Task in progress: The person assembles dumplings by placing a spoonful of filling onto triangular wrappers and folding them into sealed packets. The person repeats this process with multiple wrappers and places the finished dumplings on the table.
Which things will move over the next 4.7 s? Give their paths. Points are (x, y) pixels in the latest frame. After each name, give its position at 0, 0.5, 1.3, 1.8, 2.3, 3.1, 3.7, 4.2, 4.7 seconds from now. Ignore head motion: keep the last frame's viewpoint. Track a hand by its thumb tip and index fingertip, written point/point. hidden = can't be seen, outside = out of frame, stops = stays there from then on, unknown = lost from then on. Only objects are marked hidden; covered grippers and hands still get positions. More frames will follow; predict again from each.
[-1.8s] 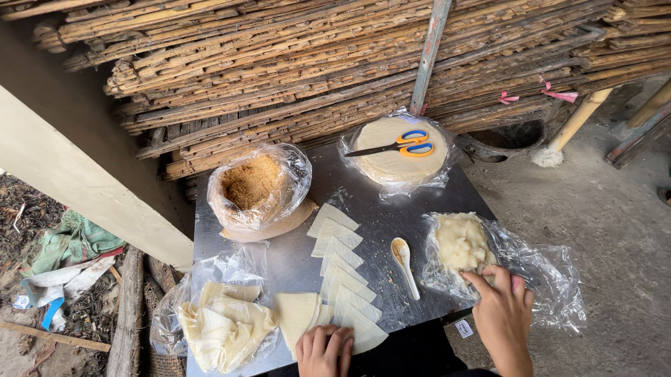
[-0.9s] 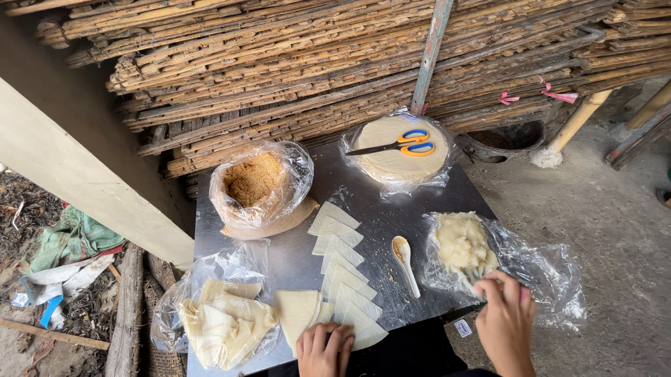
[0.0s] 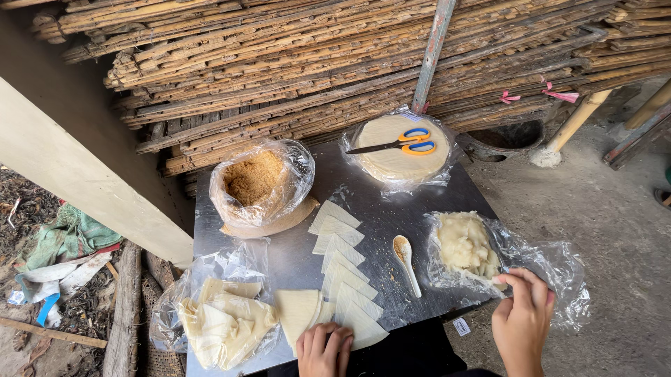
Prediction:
left hand: (350, 338)/(347, 330) (351, 339)/(348, 330) (350, 337)/(338, 314) (349, 337)/(332, 307) stops
right hand: (511, 301)/(501, 281) (496, 316)/(487, 289) (428, 321)/(400, 315) (386, 313)/(356, 292) (388, 297)/(350, 277) (383, 282)/(353, 259) (462, 286)/(442, 257) (510, 325)/(488, 288) (502, 318)/(478, 301)

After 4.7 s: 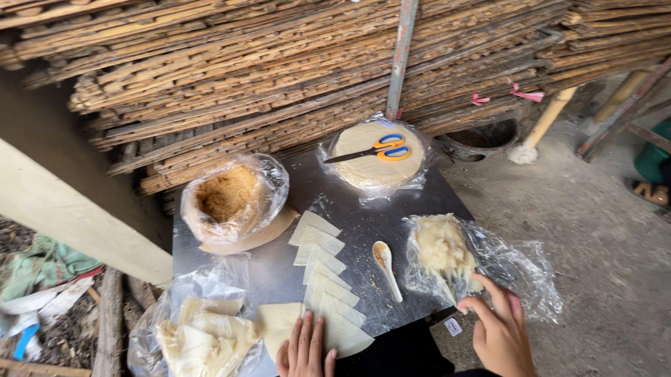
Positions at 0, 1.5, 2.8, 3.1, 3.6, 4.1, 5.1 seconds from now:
left hand: (333, 348)/(317, 320) (328, 317)/(310, 294) (322, 303)/(311, 280) (324, 304)/(309, 280) (326, 304)/(309, 279) (325, 304)/(309, 279) (326, 291)/(309, 265)
right hand: (481, 320)/(458, 305) (346, 289)/(316, 271) (345, 264)/(325, 241) (381, 252)/(369, 230) (492, 313)/(477, 280) (492, 303)/(477, 289) (334, 239)/(322, 222)

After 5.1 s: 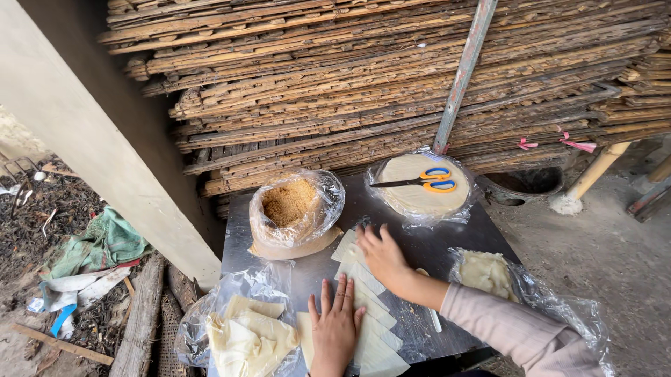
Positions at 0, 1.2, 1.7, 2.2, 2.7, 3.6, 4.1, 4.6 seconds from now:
white soup spoon: (432, 312) (432, 312) (432, 312) (432, 312) (432, 312) (426, 288) (317, 207) (302, 202)
left hand: (363, 306)/(348, 278) (363, 305)/(348, 279) (363, 303)/(347, 278) (363, 304)/(347, 279) (363, 306)/(346, 280) outside/(374, 365) unknown
right hand: (372, 256)/(362, 239) (375, 248)/(346, 236) (381, 264)/(348, 249) (395, 278)/(357, 264) (386, 275)/(360, 253) (446, 300)/(439, 285) (348, 203)/(339, 195) (331, 188)/(320, 188)

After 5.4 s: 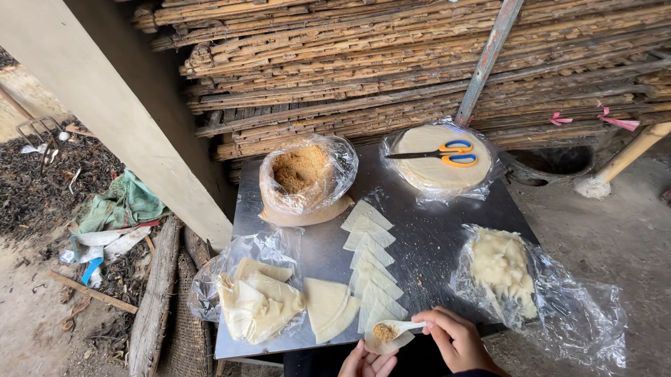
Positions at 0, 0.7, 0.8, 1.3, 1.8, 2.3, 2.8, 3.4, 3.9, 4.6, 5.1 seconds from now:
white soup spoon: (398, 328) (411, 317) (416, 305) (425, 294) stops
triangular dumpling wrapper: (384, 338) (389, 337) (389, 332) (389, 329) (387, 330) (383, 327) (384, 326) (389, 328) (388, 325) (386, 326) (383, 318)
left hand: (361, 342)/(379, 334) (370, 345)/(384, 338) (371, 345)/(383, 341) (375, 345)/(382, 344) (379, 344)/(387, 340) (373, 344)/(385, 340) (380, 355)/(378, 341) (379, 333)/(377, 328) (385, 339)/(379, 331) (381, 333)/(379, 328) (379, 326)/(377, 319)
right hand: (431, 325)/(419, 319) (445, 317)/(434, 311) (449, 312)/(437, 304) (439, 331)/(438, 322) (404, 350)/(404, 324) (393, 357)/(391, 335) (396, 353)/(393, 334) (398, 332)/(396, 321) (390, 324)/(394, 317) (390, 327)/(391, 323) (391, 330)/(385, 317)

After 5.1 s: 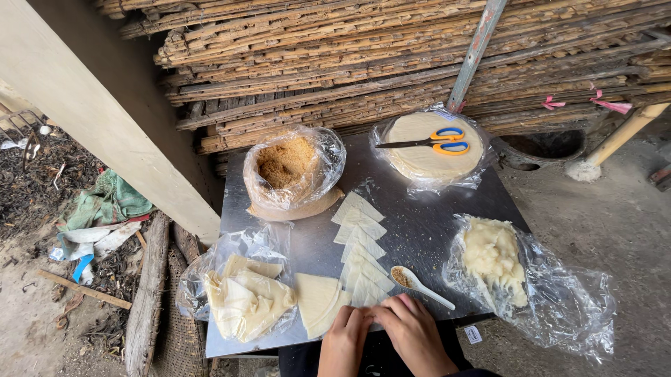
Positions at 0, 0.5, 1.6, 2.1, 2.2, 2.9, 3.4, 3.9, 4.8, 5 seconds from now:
white soup spoon: (416, 285) (416, 285) (416, 285) (416, 285) (416, 285) (416, 285) (416, 285) (416, 285) (415, 219) (344, 157)
triangular dumpling wrapper: (371, 314) (368, 309) (367, 308) (368, 315) (368, 319) (356, 327) outside hidden hidden hidden
triangular dumpling wrapper: (367, 293) (367, 293) (367, 293) (367, 293) (367, 293) (367, 293) (367, 293) (367, 293) (364, 344) (367, 342)
left hand: (369, 319)/(368, 312) (367, 312)/(365, 307) (365, 318)/(361, 301) (367, 332)/(365, 327) (366, 334)/(365, 328) (367, 335)/(356, 322) outside outside (369, 346)/(363, 324) (368, 340)/(365, 322)
right hand: (381, 323)/(375, 310) (381, 320)/(374, 303) (377, 312)/(372, 298) (373, 314)/(371, 297) (371, 317)/(371, 293) (391, 287)/(391, 274) (405, 317)/(406, 304) (456, 312)/(463, 296) (445, 226)/(446, 223) (373, 156)/(374, 153)

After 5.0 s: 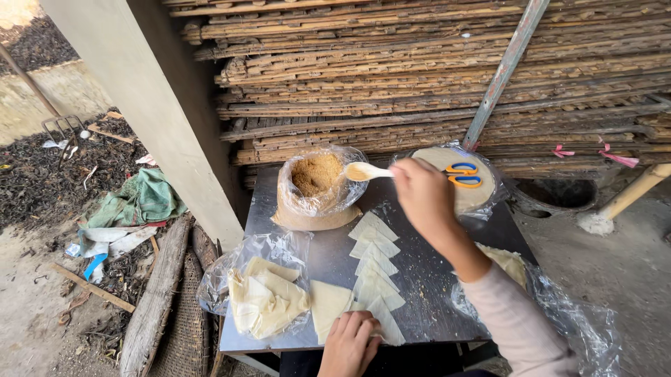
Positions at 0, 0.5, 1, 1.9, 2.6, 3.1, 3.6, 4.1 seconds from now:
white soup spoon: (369, 172) (316, 175) (364, 221) (400, 319) (400, 318) (416, 300) stops
left hand: (379, 342)/(377, 324) (385, 336)/(380, 334) (386, 340)/(380, 339) (386, 342)/(382, 336) (387, 342)/(383, 337) (385, 344)/(382, 337) (384, 343)/(378, 327) (384, 345)/(382, 339)
right hand: (396, 171)/(397, 170) (336, 168)/(333, 170) (394, 212)/(389, 218) (428, 323)/(425, 314) (430, 322)/(428, 313) (442, 307)/(449, 292) (406, 356)/(403, 331) (397, 350)/(393, 325)

